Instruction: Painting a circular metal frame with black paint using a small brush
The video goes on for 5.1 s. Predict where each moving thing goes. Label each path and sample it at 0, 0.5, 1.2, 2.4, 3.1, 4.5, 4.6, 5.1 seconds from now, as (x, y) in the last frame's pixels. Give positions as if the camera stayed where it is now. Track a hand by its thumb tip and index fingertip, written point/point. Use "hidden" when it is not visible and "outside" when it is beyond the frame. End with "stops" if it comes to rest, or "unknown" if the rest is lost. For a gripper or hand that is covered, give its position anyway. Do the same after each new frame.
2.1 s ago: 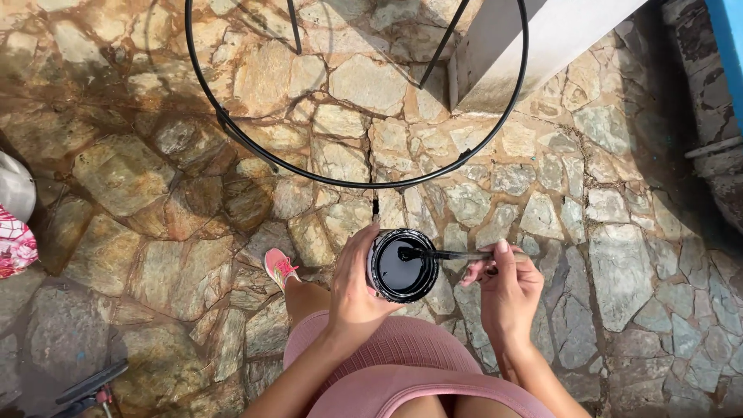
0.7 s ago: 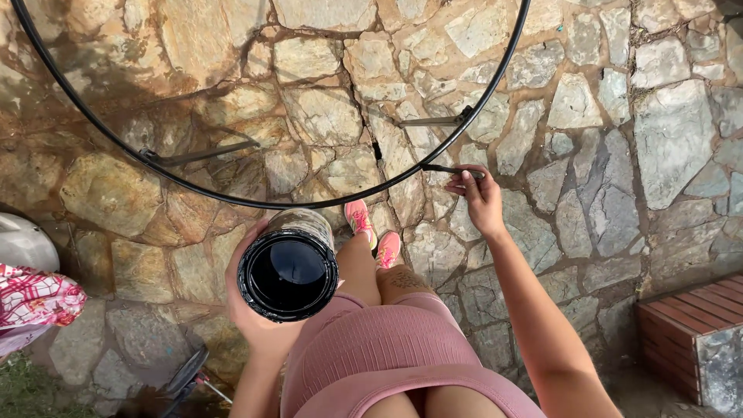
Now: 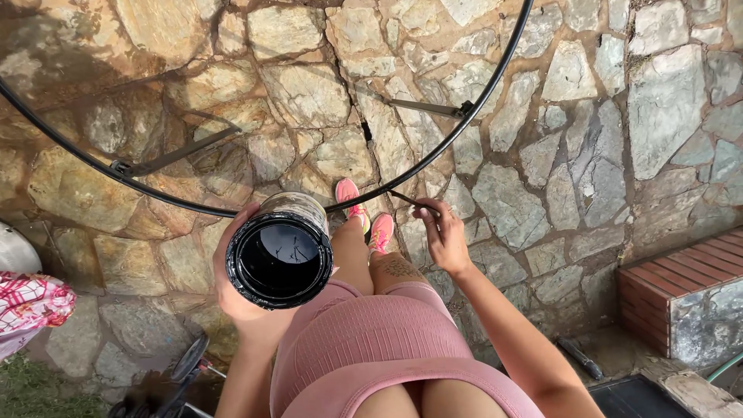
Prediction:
can of black paint: (280, 255) (264, 253) (250, 249) (334, 258) (540, 211) (551, 163) (533, 159) (499, 194)
small paintbrush: (414, 203) (469, 147) (424, 196) (503, 120) outside (656, 104) (638, 99) (536, 72)
left hand: (329, 268)/(244, 220) (301, 248)/(231, 217) (288, 246)/(214, 215) (383, 264)/(291, 231) (560, 216)/(496, 200) (574, 175)/(507, 153) (557, 176)/(489, 152) (531, 191)/(457, 185)
right hand: (423, 211)/(418, 203) (469, 160)/(471, 149) (431, 207)/(426, 196) (515, 121)/(506, 119) outside (720, 66)/(669, 76) (707, 68)/(657, 74) (558, 57)/(542, 64)

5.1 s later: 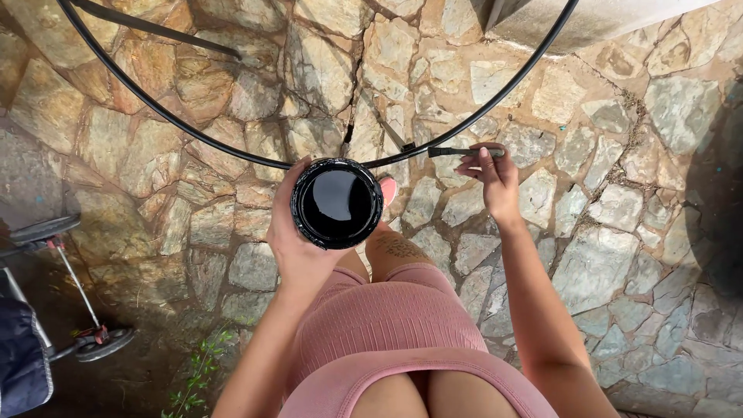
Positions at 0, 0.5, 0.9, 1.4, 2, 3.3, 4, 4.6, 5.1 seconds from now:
can of black paint: (336, 203) (325, 213) (322, 216) (316, 220) (324, 221) (335, 220) (389, 229) (330, 219) (317, 187)
small paintbrush: (466, 152) (441, 160) (445, 153) (417, 174) (441, 162) (545, 97) (449, 257) (409, 206) (436, 190)
left hand: (368, 221)/(300, 169) (356, 229)/(288, 180) (355, 234)/(285, 183) (351, 237)/(281, 188) (353, 236)/(288, 187) (366, 238)/(297, 185) (398, 256)/(345, 191) (346, 241)/(279, 173) (332, 224)/(281, 134)
right hand: (486, 150)/(474, 149) (440, 174)/(444, 166) (454, 161)/(451, 157) (421, 184)/(418, 175) (449, 177)/(450, 160) (554, 106)/(552, 97) (455, 256)/(452, 249) (452, 192)/(439, 207) (491, 184)/(467, 193)

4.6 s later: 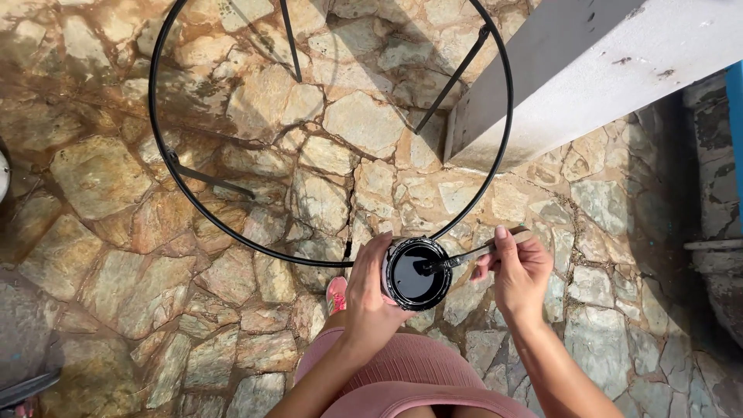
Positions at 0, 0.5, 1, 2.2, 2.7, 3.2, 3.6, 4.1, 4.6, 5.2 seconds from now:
can of black paint: (416, 273) (408, 249) (434, 228) (482, 208) (482, 212) (482, 223) (473, 225) (472, 233) (456, 255) (449, 309)
small paintbrush: (474, 251) (482, 245) (518, 215) (485, 213) (484, 216) (532, 142) (508, 190) (506, 173) (463, 239) (486, 218)
left hand: (423, 294)/(385, 240) (417, 277)/(385, 215) (451, 252)/(415, 196) (507, 219)/(456, 186) (502, 220)/(455, 191) (505, 232)/(453, 201) (494, 231)/(446, 205) (489, 236)/(442, 214) (473, 255)/(426, 237) (480, 305)/(416, 297)
right hand: (502, 235)/(495, 248) (519, 233)/(504, 243) (538, 220)/(526, 216) (489, 218)/(483, 215) (490, 228)/(486, 216) (536, 148)/(531, 147) (515, 195)/(510, 190) (508, 184)/(504, 174) (467, 245)/(461, 238) (487, 228)/(484, 216)

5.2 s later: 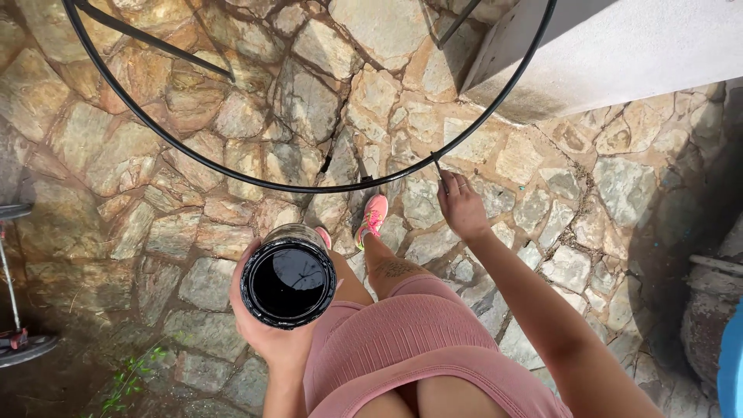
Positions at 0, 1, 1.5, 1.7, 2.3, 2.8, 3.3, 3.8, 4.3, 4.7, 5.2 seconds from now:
can of black paint: (288, 280) outside outside (474, 396) (615, 401) (597, 320) (524, 211) (562, 128) (556, 158) (551, 194) (539, 196)
small paintbrush: (441, 174) (658, 254) outside outside outside (709, 366) (634, 189) (670, 120) (602, 48) (567, 45) (522, 119)
left hand: (334, 283)/(247, 256) outside outside (503, 411)/(440, 385) (630, 413)/(587, 385) (591, 325)/(566, 305) (541, 237)/(490, 183) (580, 149)/(524, 100) (578, 158)/(517, 145) (563, 188)/(517, 189) (552, 191)/(504, 187)
right hand: (438, 186)/(442, 171) (681, 275)/(675, 264) outside unknown

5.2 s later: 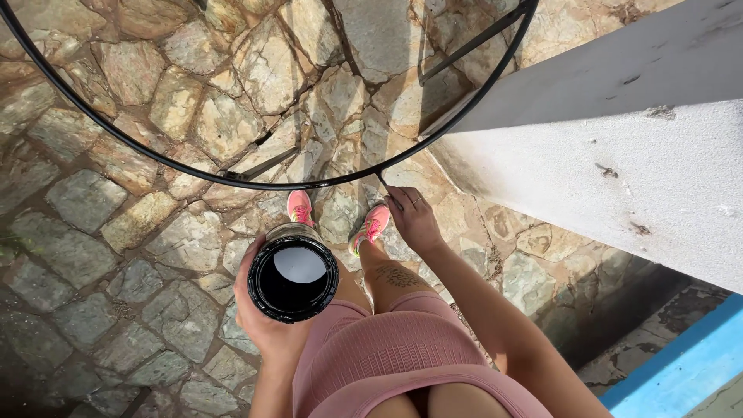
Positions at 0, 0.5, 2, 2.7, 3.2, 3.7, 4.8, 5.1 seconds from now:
can of black paint: (293, 275) (288, 284) (310, 325) (297, 238) (285, 174) (289, 169) (278, 182) (277, 181)
small paintbrush: (387, 188) (486, 122) (495, 133) (446, 156) (514, 103) (499, 120) (417, 176) (426, 166)
left hand: (316, 275)/(253, 251) (314, 288)/(248, 257) (350, 328)/(276, 298) (311, 242)/(258, 208) (305, 185)/(247, 135) (307, 180)/(254, 128) (297, 190)/(240, 142) (298, 187)/(240, 139)
right hand: (392, 197)/(393, 185) (484, 132)/(482, 123) (502, 144)/(499, 140) (446, 158)/(447, 151) (517, 105)/(516, 106) (504, 134)/(502, 125) (421, 176)/(419, 172) (432, 168)/(427, 166)

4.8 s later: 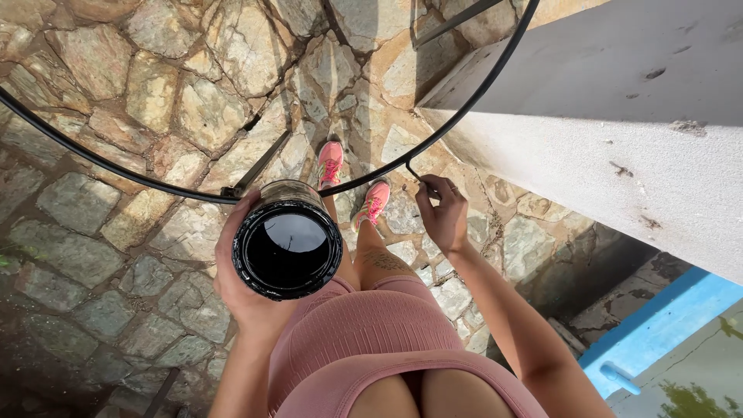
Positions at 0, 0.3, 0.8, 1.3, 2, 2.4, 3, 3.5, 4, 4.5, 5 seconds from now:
can of black paint: (287, 244) (287, 243) (287, 244) (294, 248) (257, 206) (250, 183) (302, 170) (327, 173) (361, 152) (374, 127) (367, 126)
small paintbrush: (421, 181) (430, 169) (499, 113) (508, 110) (402, 174) (545, 68) (356, 233) (414, 213) (489, 182) (510, 175) (538, 63)
left hand: (306, 245)/(243, 210) (308, 243)/(242, 208) (307, 241)/(244, 209) (319, 259)/(250, 212) (284, 222)/(209, 164) (267, 186)/(208, 136) (315, 190)/(260, 121) (327, 184)/(292, 124) (367, 160)/(331, 95) (384, 166)/(346, 71) (362, 139)/(352, 81)
right hand: (426, 181)/(423, 176) (436, 172)/(430, 169) (503, 119)/(500, 114) (515, 118)/(507, 112) (411, 178)/(404, 174) (549, 69)/(546, 65) (361, 242)/(357, 236) (409, 202)/(404, 202) (522, 180)/(508, 180) (527, 193)/(522, 179) (551, 60)/(537, 68)

